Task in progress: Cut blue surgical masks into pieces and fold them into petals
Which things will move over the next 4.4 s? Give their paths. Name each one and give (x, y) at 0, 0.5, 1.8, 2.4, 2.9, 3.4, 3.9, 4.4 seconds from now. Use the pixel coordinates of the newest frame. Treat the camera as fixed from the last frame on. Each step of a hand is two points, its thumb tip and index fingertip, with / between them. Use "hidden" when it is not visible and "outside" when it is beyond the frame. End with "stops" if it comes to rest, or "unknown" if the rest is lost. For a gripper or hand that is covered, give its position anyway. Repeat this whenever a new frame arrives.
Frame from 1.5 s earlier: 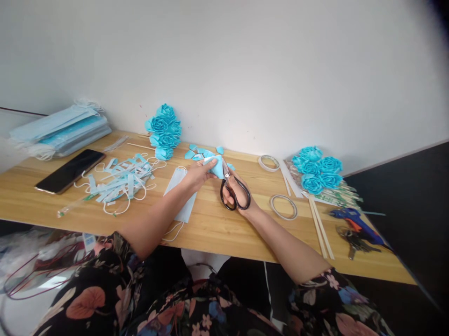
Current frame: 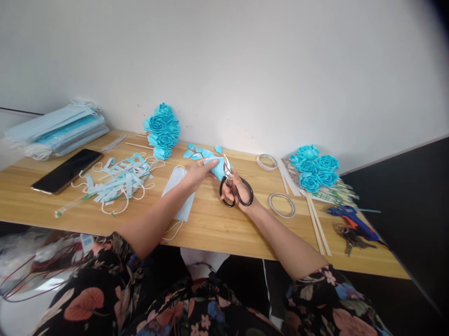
black-handled scissors: (232, 182) (233, 180) (224, 176) (263, 161) (232, 179) (245, 178) (250, 181) (266, 186)
blue and white cut mask piece: (217, 168) (219, 166) (195, 152) (224, 198) stops
blue pleated cut mask piece: hidden hidden (219, 170) (242, 160) (220, 166) (226, 171) stops
left hand: (221, 161)/(221, 163) (221, 162)/(221, 164) (196, 145)/(195, 148) (234, 179)/(236, 180) (225, 167)/(226, 166) (228, 168)/(226, 179) (229, 169)/(227, 182) (227, 166)/(228, 178)
right hand: (236, 171)/(219, 172) (237, 170)/(221, 170) (226, 178)/(220, 172) (252, 161)/(257, 152) (225, 180)/(225, 168) (245, 172)/(245, 166) (250, 174)/(252, 178) (242, 166)/(237, 159)

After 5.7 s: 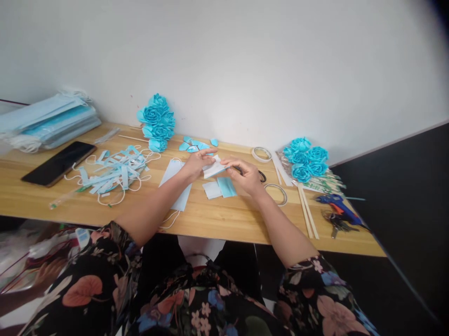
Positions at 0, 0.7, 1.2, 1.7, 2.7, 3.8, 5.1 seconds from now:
blue pleated cut mask piece: (214, 168) (215, 170) (219, 174) (223, 169) (226, 170) (223, 161) (225, 168)
left hand: (217, 160)/(217, 151) (216, 157)/(216, 153) (225, 163)/(223, 158) (226, 167)/(223, 164) (223, 166)/(222, 169) (220, 159)/(217, 160) (221, 160)/(215, 170)
right hand: (227, 170)/(224, 170) (224, 168)/(225, 170) (225, 166)/(226, 167) (230, 161)/(232, 153) (225, 167)/(226, 163) (228, 166)/(228, 153) (232, 161)/(231, 161)

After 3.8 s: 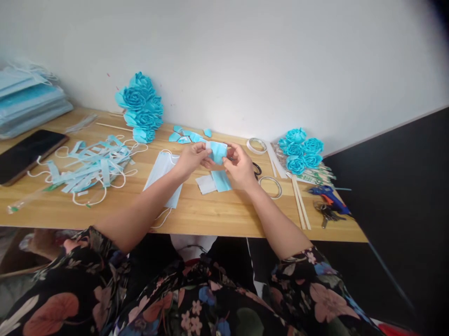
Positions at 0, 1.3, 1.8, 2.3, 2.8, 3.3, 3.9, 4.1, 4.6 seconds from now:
black-handled scissors: (256, 170) (256, 170) (256, 170) (256, 170) (256, 170) (256, 170) (256, 170) (256, 170) (242, 167)
blue pleated cut mask piece: (217, 153) (220, 161) (220, 166) (219, 167) (219, 167) (221, 158) (219, 156) (217, 155) (205, 142)
left hand: (214, 151)/(211, 152) (215, 152)/(208, 163) (222, 156)/(214, 168) (224, 160)/(218, 167) (221, 161)/(219, 164) (219, 154)/(214, 160) (218, 153)/(214, 157) (214, 152)/(212, 155) (207, 143)/(203, 146)
right hand: (223, 159)/(223, 144) (227, 153)/(227, 153) (224, 155)/(224, 155) (223, 155)/(224, 152) (221, 158)/(222, 148) (220, 158)/(224, 141) (224, 158)/(224, 142) (227, 158)/(226, 141) (245, 157)/(239, 151)

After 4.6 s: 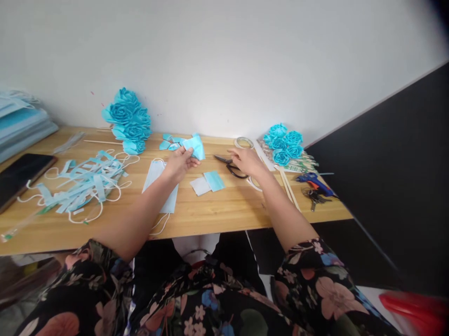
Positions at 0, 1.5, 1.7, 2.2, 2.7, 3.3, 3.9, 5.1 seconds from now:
black-handled scissors: (232, 166) (235, 157) (233, 153) (224, 166) (220, 165) (218, 160) (218, 162) (217, 174)
blue pleated cut mask piece: (194, 147) (190, 144) (189, 143) (186, 143) (186, 143) (190, 142) (189, 144) hidden
left hand: (196, 147)/(194, 151) (191, 146)/(189, 147) (189, 144)/(189, 147) (186, 141)/(186, 145) (185, 141)/(187, 145) (193, 140)/(191, 147) (190, 142)/(189, 147) unknown
right hand: (234, 156)/(228, 151) (230, 157)/(230, 149) (230, 147)/(224, 149) (222, 147)/(201, 164) (216, 153)/(200, 166) (221, 144)/(201, 157) (218, 149)/(201, 159) (234, 165)/(208, 167)

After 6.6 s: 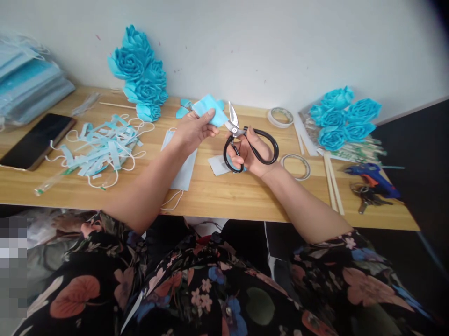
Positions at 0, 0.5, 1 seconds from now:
black-handled scissors: (242, 139) (252, 130) (259, 121)
blue pleated cut mask piece: (210, 111) (202, 107) (218, 115)
left hand: (217, 106)/(218, 109) (203, 99)/(204, 101) (225, 115)/(221, 117)
right hand: (242, 120)/(224, 137) (243, 129)/(248, 123) (246, 124)/(250, 111)

